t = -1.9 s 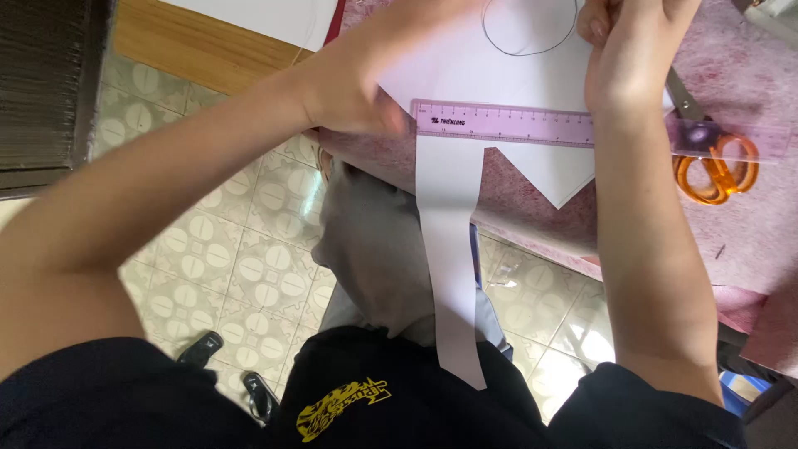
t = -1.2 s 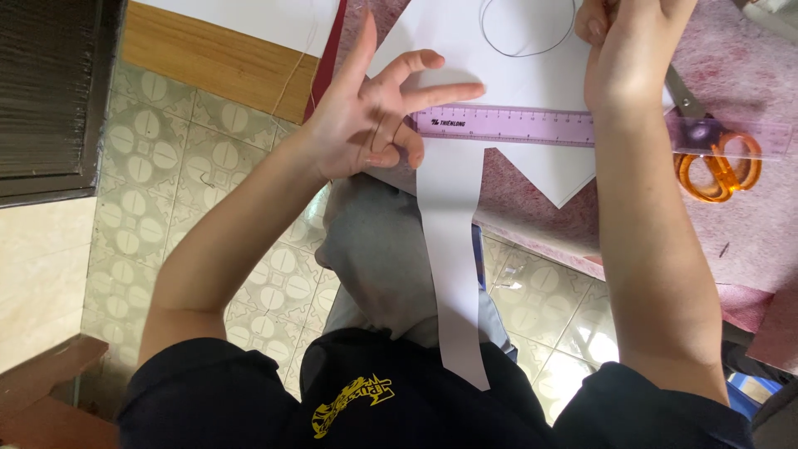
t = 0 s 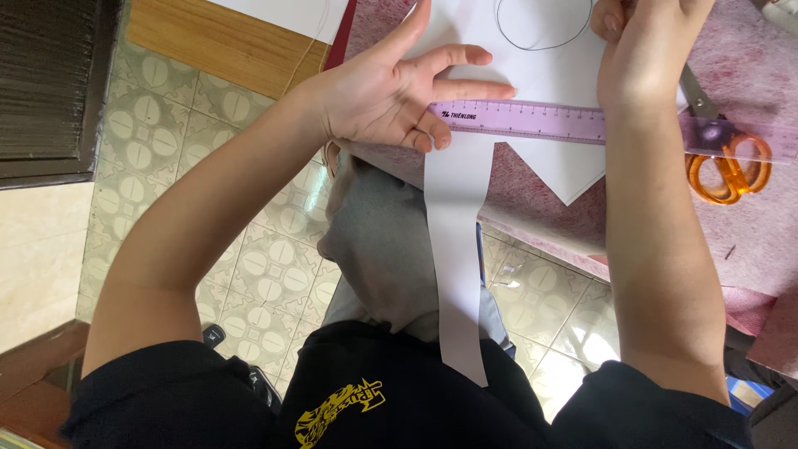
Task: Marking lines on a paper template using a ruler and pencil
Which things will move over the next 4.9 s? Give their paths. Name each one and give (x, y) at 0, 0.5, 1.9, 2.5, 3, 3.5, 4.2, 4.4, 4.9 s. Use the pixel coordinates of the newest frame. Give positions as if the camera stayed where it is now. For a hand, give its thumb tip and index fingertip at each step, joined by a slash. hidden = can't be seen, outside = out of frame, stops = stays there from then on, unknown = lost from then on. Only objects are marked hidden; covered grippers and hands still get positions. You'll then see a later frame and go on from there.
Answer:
left hand: outside/(491, 68) (433, 0)/(495, 73) outside/(501, 74) unknown
right hand: outside/(651, 1) outside/(650, 0) outside outside outside outside outside outside outside

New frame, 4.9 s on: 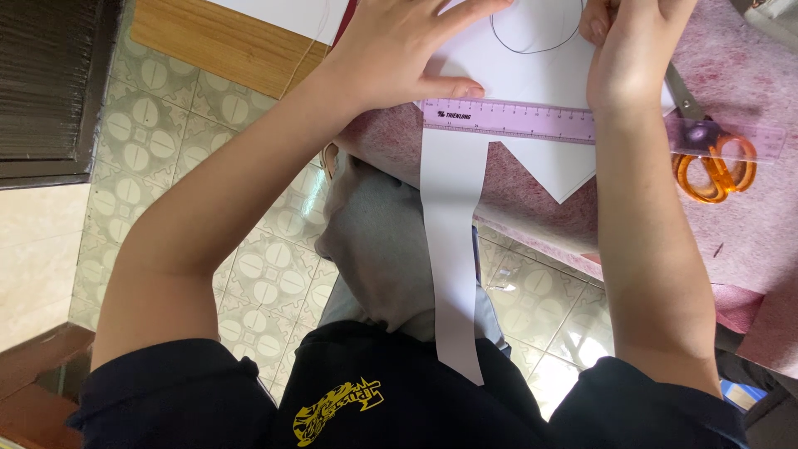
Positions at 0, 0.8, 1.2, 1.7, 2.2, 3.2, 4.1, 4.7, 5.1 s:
left hand: (485, 93)/outside (486, 93)/(504, 4) (486, 91)/(491, 15) (486, 95)/(491, 14) (482, 89)/(478, 47) outside/(426, 65) outside/(444, 69) stops
right hand: outside outside/(633, 8) outside/(636, 3) outside/(633, 5) outside outside outside outside outside

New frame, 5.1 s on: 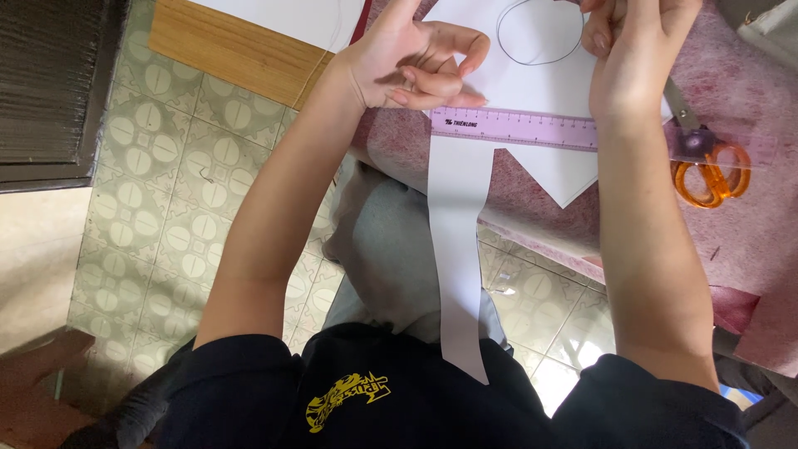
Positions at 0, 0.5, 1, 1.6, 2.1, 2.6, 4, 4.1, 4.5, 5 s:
orange pencil: hidden hidden outside outside outside hidden (533, 203) stops
left hand: outside/(455, 76) (430, 169)/(429, 148) (439, 162)/(445, 136) stops
right hand: outside outside outside/(612, 7) outside/(624, 0) outside/(632, 9) outside/(657, 2) (488, 183)/(514, 173) stops

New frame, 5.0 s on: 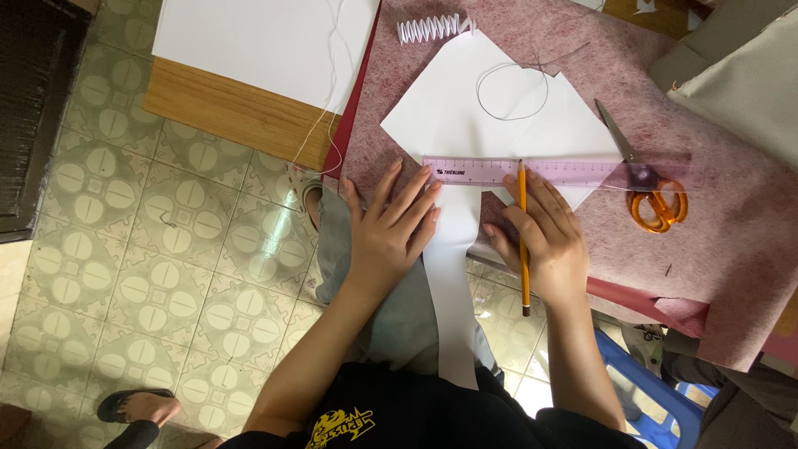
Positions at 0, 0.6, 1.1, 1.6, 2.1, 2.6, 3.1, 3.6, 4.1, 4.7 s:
left hand: (436, 208)/(443, 184) (435, 208)/(442, 183) (435, 207)/(441, 180) (435, 208)/(440, 180) (438, 213)/(458, 189) (442, 218)/(459, 189) (448, 218)/(461, 189) stops

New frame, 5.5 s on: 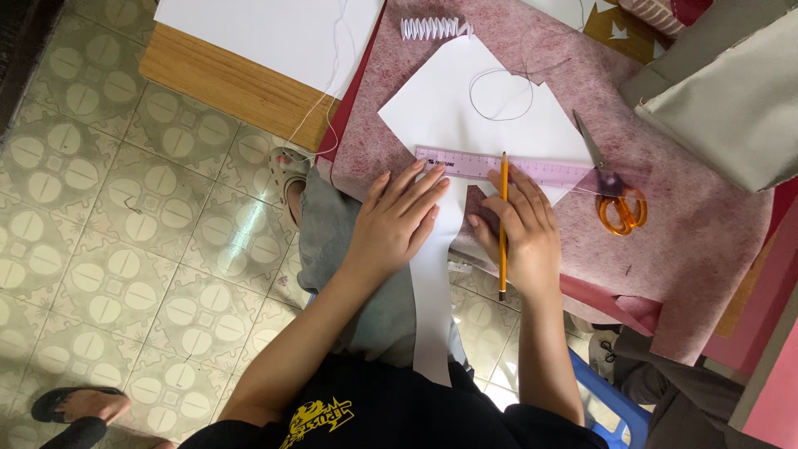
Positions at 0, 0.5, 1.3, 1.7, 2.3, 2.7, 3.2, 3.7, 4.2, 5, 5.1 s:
orange pencil: (504, 226) (503, 227) (603, 190) (528, 90) (498, 115) (494, 116) (497, 118) (503, 116) (498, 115) stops
right hand: (470, 212)/(485, 202) (471, 212)/(485, 202) (611, 176)/(584, 134) (479, 77)/(462, 111) (440, 108)/(468, 137) (439, 110)/(465, 139) (438, 111)/(466, 141) (456, 102)/(472, 137) stops

